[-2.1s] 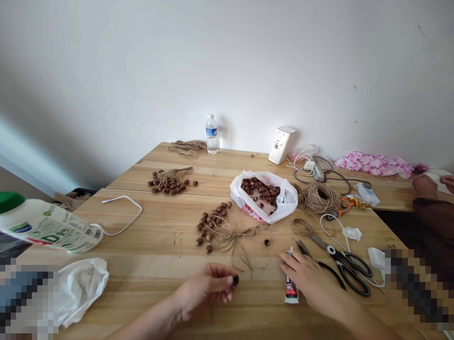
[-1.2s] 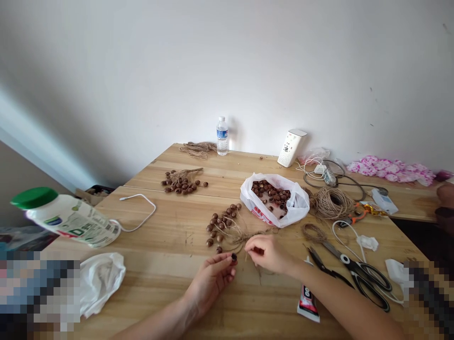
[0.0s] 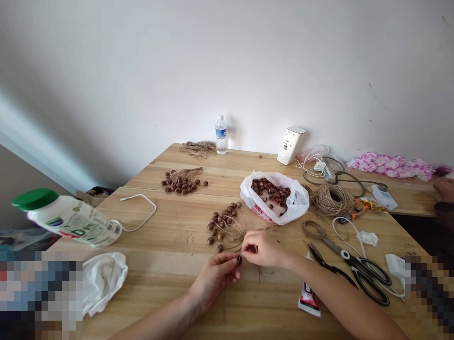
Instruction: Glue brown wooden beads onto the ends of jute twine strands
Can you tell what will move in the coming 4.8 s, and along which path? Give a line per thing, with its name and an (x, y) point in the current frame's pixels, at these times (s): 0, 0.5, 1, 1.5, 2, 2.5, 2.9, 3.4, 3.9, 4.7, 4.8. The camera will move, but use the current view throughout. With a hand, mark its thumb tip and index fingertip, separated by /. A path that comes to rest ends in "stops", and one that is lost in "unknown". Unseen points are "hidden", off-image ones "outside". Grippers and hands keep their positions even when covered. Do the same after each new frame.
right hand: (245, 252)/(243, 256) (278, 237)/(274, 238) (280, 247)/(274, 244) (272, 253)/(269, 244) (265, 258)/(262, 253) (247, 258)/(248, 259) (248, 264)/(246, 260) (246, 260)/(246, 261) (246, 259)/(245, 260) (248, 255)/(245, 251) (252, 253)/(248, 248)

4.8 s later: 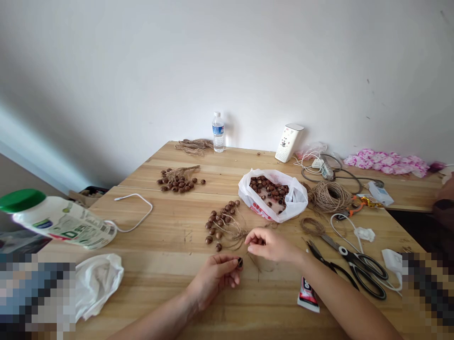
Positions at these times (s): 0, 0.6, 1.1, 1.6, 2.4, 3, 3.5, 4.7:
brown wooden bead half: (240, 262) (240, 262) (241, 262) (242, 266) (241, 267) (243, 266) (244, 267) (245, 270)
brown wooden bead half: hidden (266, 256) (255, 260) (244, 264) (243, 263) (245, 264) (245, 265) (246, 268)
left hand: (242, 261)/(242, 263) (241, 261)/(243, 263) (241, 261)/(244, 263) (242, 263)/(246, 265) (243, 266)/(244, 260) (244, 268)/(244, 262) (244, 270)/(242, 263) (248, 277)/(244, 269)
right hand: (251, 252)/(247, 247) (267, 259)/(257, 256) (255, 266)/(245, 257) (250, 267)/(238, 263) (250, 269)/(241, 273) (251, 269)/(244, 268) (251, 270)/(246, 269) (251, 275)/(246, 281)

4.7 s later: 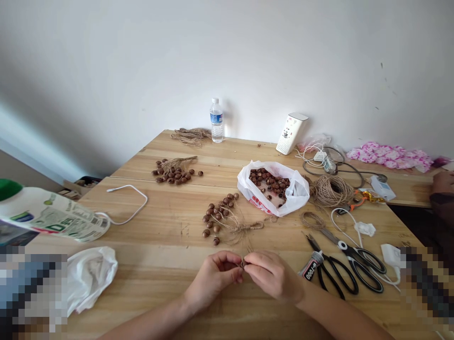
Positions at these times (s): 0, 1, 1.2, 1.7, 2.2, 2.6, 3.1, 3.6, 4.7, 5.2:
brown wooden bead half: (243, 265) (243, 267) (243, 267) (242, 267) (241, 261) (241, 261) (242, 263) (242, 263) (236, 254) (241, 258)
brown wooden bead half: (245, 263) (245, 266) (244, 266) (243, 267) (242, 259) (243, 259) (243, 262) (244, 262) (237, 254) (243, 257)
left hand: (246, 272)/(242, 264) (245, 272)/(244, 268) (245, 271)/(245, 272) (241, 272)/(251, 264) (241, 263)/(245, 255) (241, 263)/(246, 253) (241, 265)/(245, 257) (242, 264)/(245, 257) (233, 249)/(239, 242) (238, 263)/(241, 250)
right hand: (250, 271)/(244, 276) (250, 272)/(246, 279) (249, 273)/(244, 279) (250, 274)/(241, 278) (250, 267)/(242, 272) (244, 262)/(245, 258) (242, 265)/(243, 263) (243, 263)/(243, 263) (250, 256)/(247, 261) (243, 263)/(243, 257)

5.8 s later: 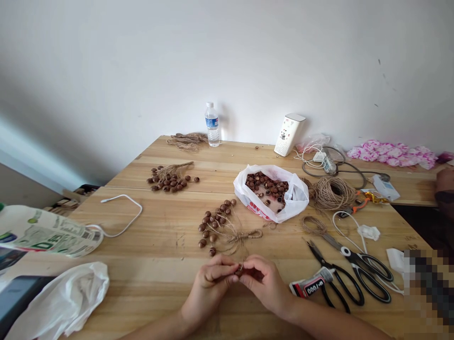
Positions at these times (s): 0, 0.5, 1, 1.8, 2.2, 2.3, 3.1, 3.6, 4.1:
right hand: (239, 275)/(241, 276) (240, 275)/(241, 273) (240, 274)/(240, 272) (239, 274)/(239, 270) (241, 273)/(239, 267) (241, 273)/(239, 267) (241, 277)/(241, 272) stops

